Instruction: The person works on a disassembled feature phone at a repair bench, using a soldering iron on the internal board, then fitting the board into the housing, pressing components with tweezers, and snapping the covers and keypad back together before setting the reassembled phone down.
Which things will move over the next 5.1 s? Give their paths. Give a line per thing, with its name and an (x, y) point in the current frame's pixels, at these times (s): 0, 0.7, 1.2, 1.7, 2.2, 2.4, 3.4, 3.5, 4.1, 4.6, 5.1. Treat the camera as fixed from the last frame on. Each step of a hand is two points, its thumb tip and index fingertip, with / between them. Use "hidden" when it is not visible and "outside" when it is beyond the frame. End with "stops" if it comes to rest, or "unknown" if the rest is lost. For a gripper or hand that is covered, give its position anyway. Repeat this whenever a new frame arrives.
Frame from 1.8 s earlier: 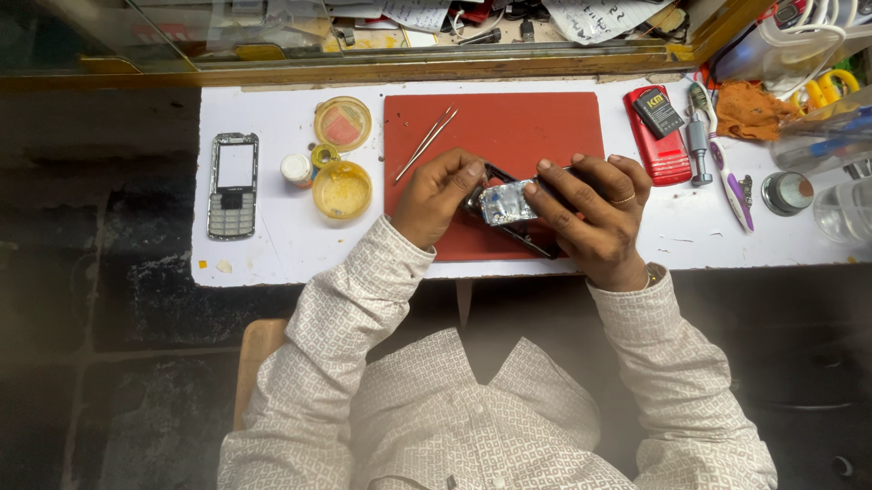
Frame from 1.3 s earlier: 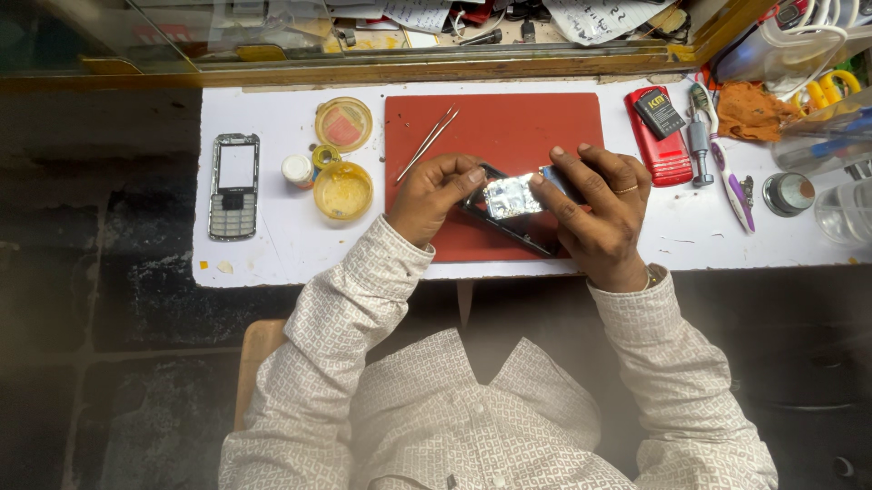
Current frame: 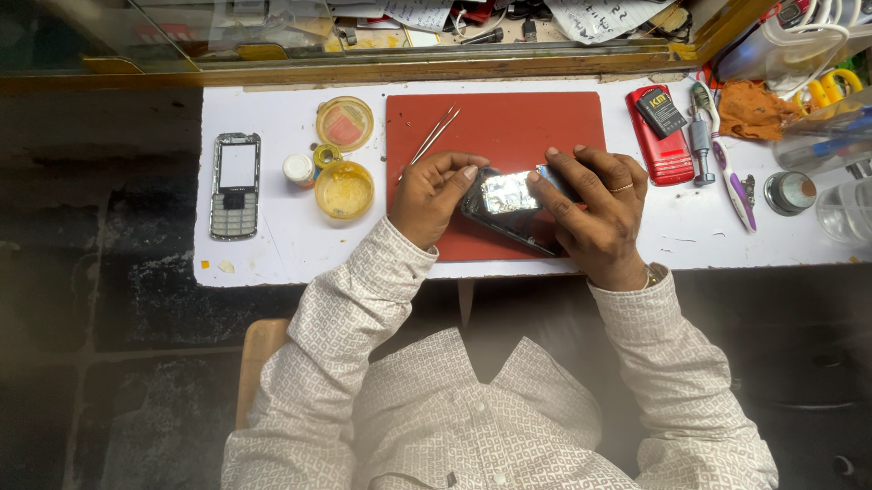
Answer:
phone circuit board with screen: (529, 191) (525, 192) (512, 198) (500, 197) (499, 193) (501, 193) (526, 187) (515, 193) (507, 185) (572, 164) (543, 164)
black phone housing: (512, 222) (513, 222) (504, 220) (500, 208) (499, 199) (499, 199) (511, 202) (504, 206) (507, 198) (560, 167) (531, 158)
left hand: (472, 171)/(486, 164) (478, 173)/(483, 168) (472, 166)/(478, 166) (465, 163)/(470, 162) (460, 160)/(475, 151) (460, 163)/(478, 151) (463, 167)/(472, 154) (466, 169)/(475, 161) (481, 187)/(480, 173) (564, 237)/(559, 217) (519, 169)/(517, 122)
right hand: (549, 191)/(534, 179) (543, 192)/(528, 178) (524, 222)/(512, 187) (516, 227)/(502, 187) (507, 225)/(501, 191) (509, 222)/(506, 189) (539, 216)/(538, 162) (526, 220)/(523, 161) (547, 200)/(575, 131) (572, 180)/(574, 145) (530, 194)/(551, 140)

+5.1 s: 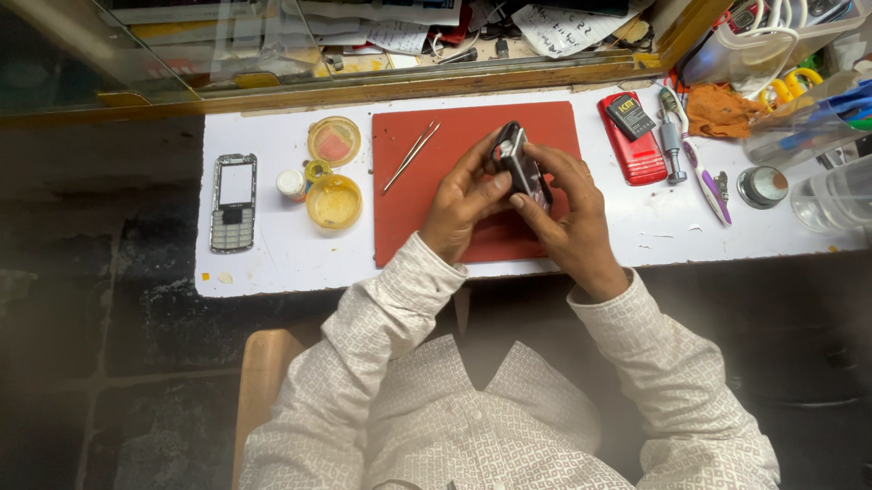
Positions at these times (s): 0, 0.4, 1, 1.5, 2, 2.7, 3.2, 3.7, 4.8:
phone circuit board with screen: (525, 171) (519, 193) (527, 209) (521, 203) (522, 200) (524, 199) (524, 191) (499, 187) (502, 183)
black phone housing: (512, 166) (507, 188) (512, 200) (508, 196) (507, 195) (508, 193) (508, 186) (491, 185) (494, 183)
left hand: (501, 177)/(500, 134) (494, 210)/(493, 152) (501, 227)/(499, 166) (499, 225)/(496, 166) (484, 214)/(495, 172) (476, 191)/(489, 171) (468, 181)/(475, 164) (475, 187)/(484, 168) (468, 179)/(477, 163)
right hand: (513, 200)/(528, 148) (508, 215)/(514, 173) (519, 227)/(520, 160) (514, 220)/(520, 164) (509, 218)/(529, 146) (513, 221)/(566, 140) (535, 194)/(550, 169) (492, 215)/(494, 183) (488, 214)/(482, 179)

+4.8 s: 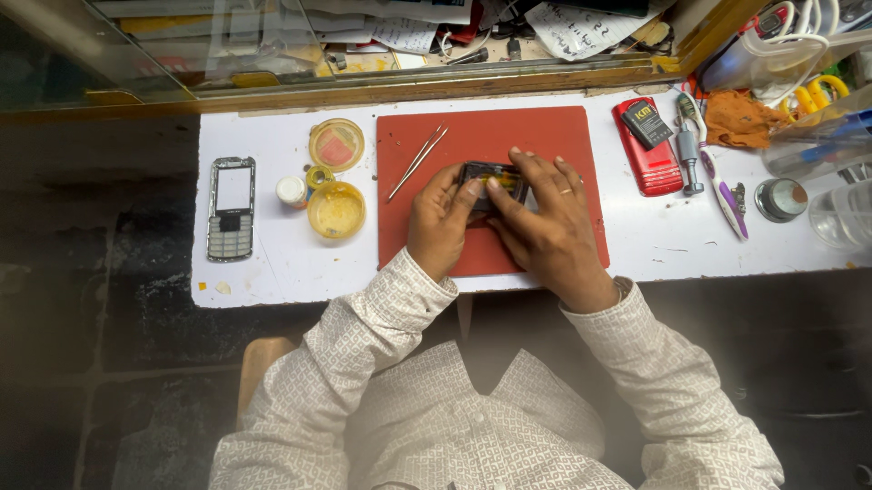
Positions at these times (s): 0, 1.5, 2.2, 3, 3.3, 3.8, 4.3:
phone circuit board with screen: (510, 188) (513, 178) (526, 162) (533, 179) (532, 181) (532, 187) (530, 189)
black phone housing: (501, 188) (507, 178) (509, 170) (528, 193) (524, 198) (522, 205) (520, 206)
left hand: (475, 182)/(483, 165) (492, 200)/(482, 148) (458, 182)/(458, 159) (518, 209)/(517, 179) (513, 208)/(517, 177) (512, 212)/(518, 186) (509, 209)/(516, 186)
right hand: (494, 220)/(490, 185) (520, 202)/(519, 171) (562, 171)/(598, 122) (562, 189)/(575, 168) (546, 186)/(568, 140) (534, 188)/(562, 133) (545, 179)/(557, 135)

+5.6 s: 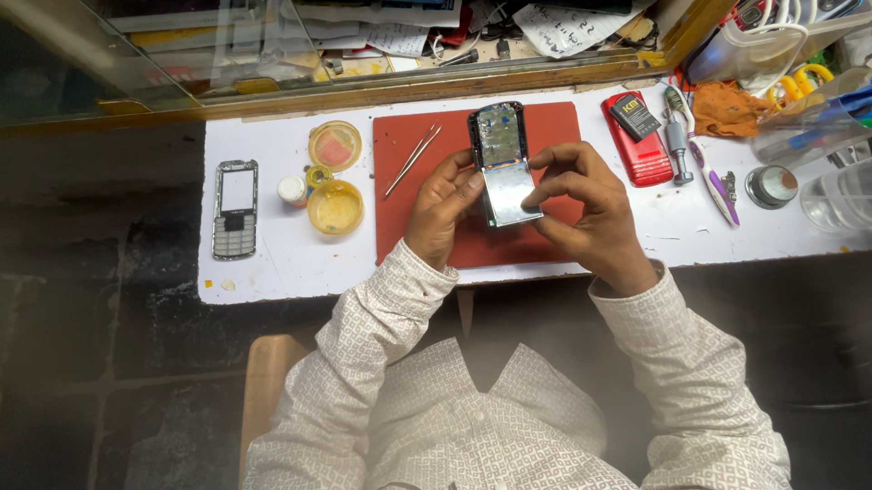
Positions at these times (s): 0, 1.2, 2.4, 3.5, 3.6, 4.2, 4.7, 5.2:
phone circuit board with screen: (504, 166) (504, 174) (519, 192) (520, 191) (521, 192) (511, 180) (521, 187) (519, 188)
black phone housing: (501, 166) (503, 176) (509, 208) (513, 210) (512, 210) (509, 185) (521, 187) (519, 188)
left hand: (479, 176)/(488, 152) (479, 178)/(490, 159) (488, 196)/(505, 186) (495, 201)/(509, 187) (495, 201)/(509, 186) (482, 184)/(494, 167) (494, 196)/(503, 170) (513, 161)/(520, 144)
right hand: (539, 219)/(532, 202) (525, 245)/(513, 195) (549, 171)/(552, 140) (517, 196)/(540, 145) (524, 192)/(540, 146) (519, 245)/(525, 218) (538, 188)/(561, 133) (533, 192)/(555, 149)

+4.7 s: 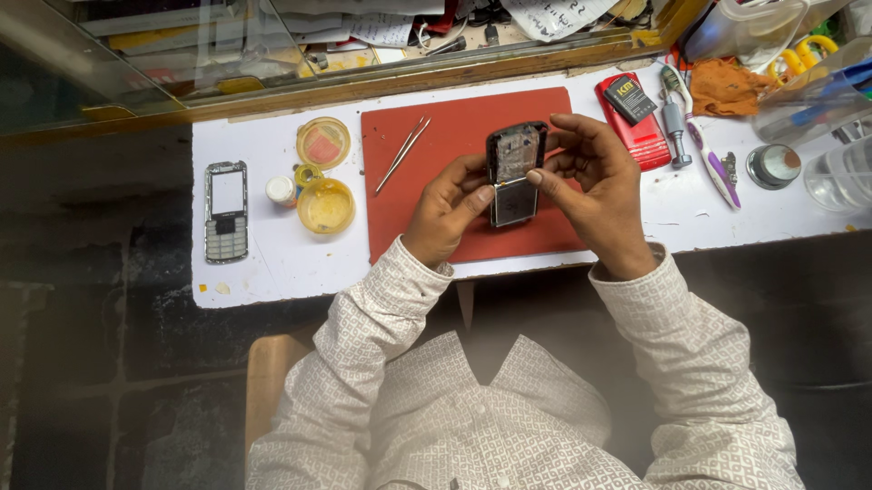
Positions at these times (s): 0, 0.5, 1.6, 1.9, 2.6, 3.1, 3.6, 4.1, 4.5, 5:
phone circuit board with screen: (515, 177) (512, 178) (515, 186) (515, 187) (512, 168) (514, 165) (516, 171) (514, 172) (507, 170) (384, 221)
black phone housing: (515, 177) (512, 178) (515, 186) (515, 187) (512, 168) (514, 165) (516, 171) (514, 172) (507, 170) (387, 221)
left hand: (488, 188)/(497, 160) (505, 150)/(512, 132) (508, 182)/(516, 141) (508, 182)/(515, 151) (514, 139)/(517, 114) (520, 134)/(525, 112) (534, 126)/(531, 130) (533, 131)/(529, 130) (518, 126)/(520, 114) (375, 165)/(377, 151)
right hand: (532, 177)/(554, 120) (527, 182)/(548, 136) (528, 185)/(536, 159) (527, 185)/(537, 163) (551, 145)/(559, 120) (548, 124)/(555, 112) (547, 126)/(554, 117) (545, 130)/(548, 117) (573, 116)/(577, 106) (430, 192)/(406, 170)

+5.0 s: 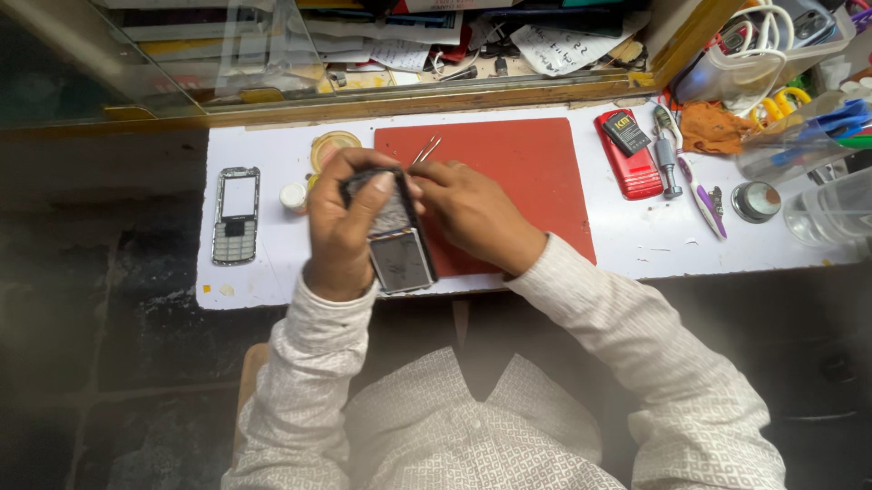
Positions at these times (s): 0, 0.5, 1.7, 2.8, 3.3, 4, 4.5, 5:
phone circuit board with screen: (392, 231) (383, 211) (497, 165) (488, 176) stops
black phone housing: (395, 231) (386, 211) (498, 165) (490, 176) stops
metal tweezers: (424, 154) hidden (560, 202) (556, 113) stops
left hand: (388, 178)/(391, 165) (377, 153)/(378, 139) (499, 113)/(511, 110) (494, 125)/(503, 119) stops
right hand: (434, 208)/(414, 186) (419, 187)/(410, 170) (569, 217)/(563, 204) (574, 144)/(562, 121) (570, 145)/(553, 124) (569, 143)/(550, 129) (566, 142)/(551, 128) (566, 136)/(561, 121)

